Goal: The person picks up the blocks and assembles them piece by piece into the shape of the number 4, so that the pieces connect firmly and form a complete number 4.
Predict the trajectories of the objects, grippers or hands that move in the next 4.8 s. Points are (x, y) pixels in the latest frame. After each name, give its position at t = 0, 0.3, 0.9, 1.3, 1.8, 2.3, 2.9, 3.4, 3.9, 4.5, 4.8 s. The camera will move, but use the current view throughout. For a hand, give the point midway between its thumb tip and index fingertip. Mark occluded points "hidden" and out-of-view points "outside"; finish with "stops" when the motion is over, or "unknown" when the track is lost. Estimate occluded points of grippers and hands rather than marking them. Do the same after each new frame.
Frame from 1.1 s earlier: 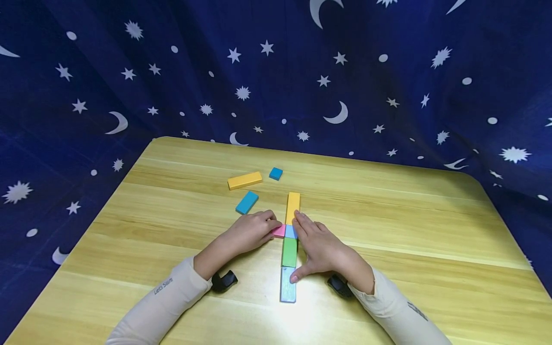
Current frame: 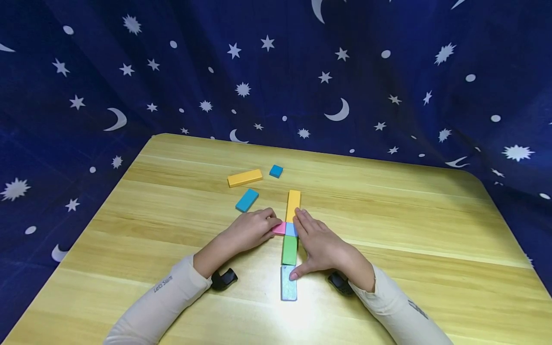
left hand: (285, 230) (285, 230) (285, 229) (285, 230) (285, 229) (285, 229) (286, 229) (287, 230) (287, 230) (283, 225) (276, 216)

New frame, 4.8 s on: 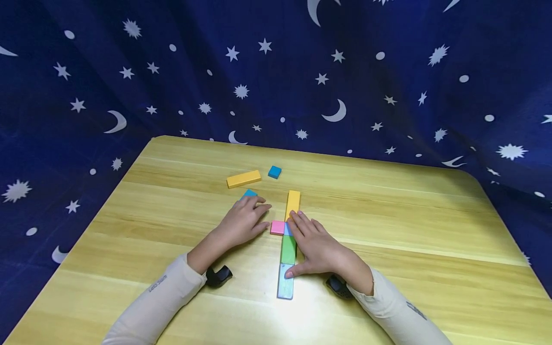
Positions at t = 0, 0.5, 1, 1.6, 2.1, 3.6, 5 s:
small pink square block: (278, 227) (278, 227) (277, 228) (263, 208) (257, 203) stops
teal rectangular block: (248, 196) (248, 196) (248, 196) (248, 196) (245, 198) (269, 225) (271, 227)
left hand: (275, 216) (268, 209) (280, 228) (265, 211) (258, 205) (268, 228) (272, 214)

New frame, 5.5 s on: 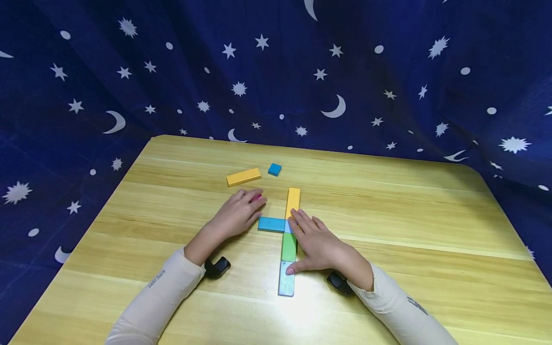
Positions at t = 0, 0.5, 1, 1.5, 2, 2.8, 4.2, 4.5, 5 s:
small pink square block: (256, 198) (254, 201) (250, 208) (249, 212) (249, 218) stops
left hand: (269, 208) (263, 206) (259, 209) (253, 214) (257, 222) (261, 216) (262, 220) (256, 206) (248, 189)

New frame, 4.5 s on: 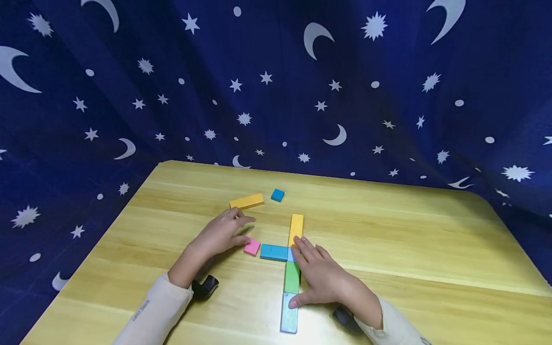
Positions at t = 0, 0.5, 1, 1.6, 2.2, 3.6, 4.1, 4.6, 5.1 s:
long orange block: (247, 202) (248, 202) (254, 208) (261, 216) (262, 220) stops
left hand: (257, 232) (251, 215) (256, 220) (263, 227) (265, 230) (264, 234) (265, 237) stops

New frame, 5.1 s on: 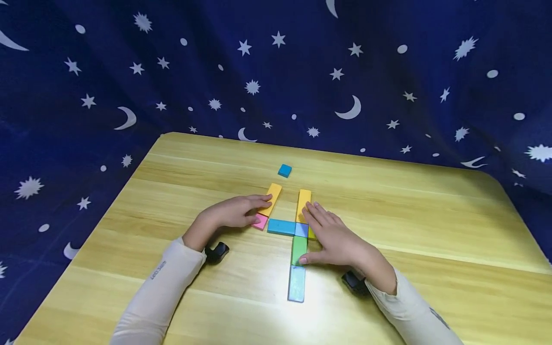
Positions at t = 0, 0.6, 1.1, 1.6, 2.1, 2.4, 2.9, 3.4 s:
small teal square block: (285, 171) (285, 171) (280, 177) stops
right hand: (307, 235) (295, 167) (287, 176) (287, 179) stops

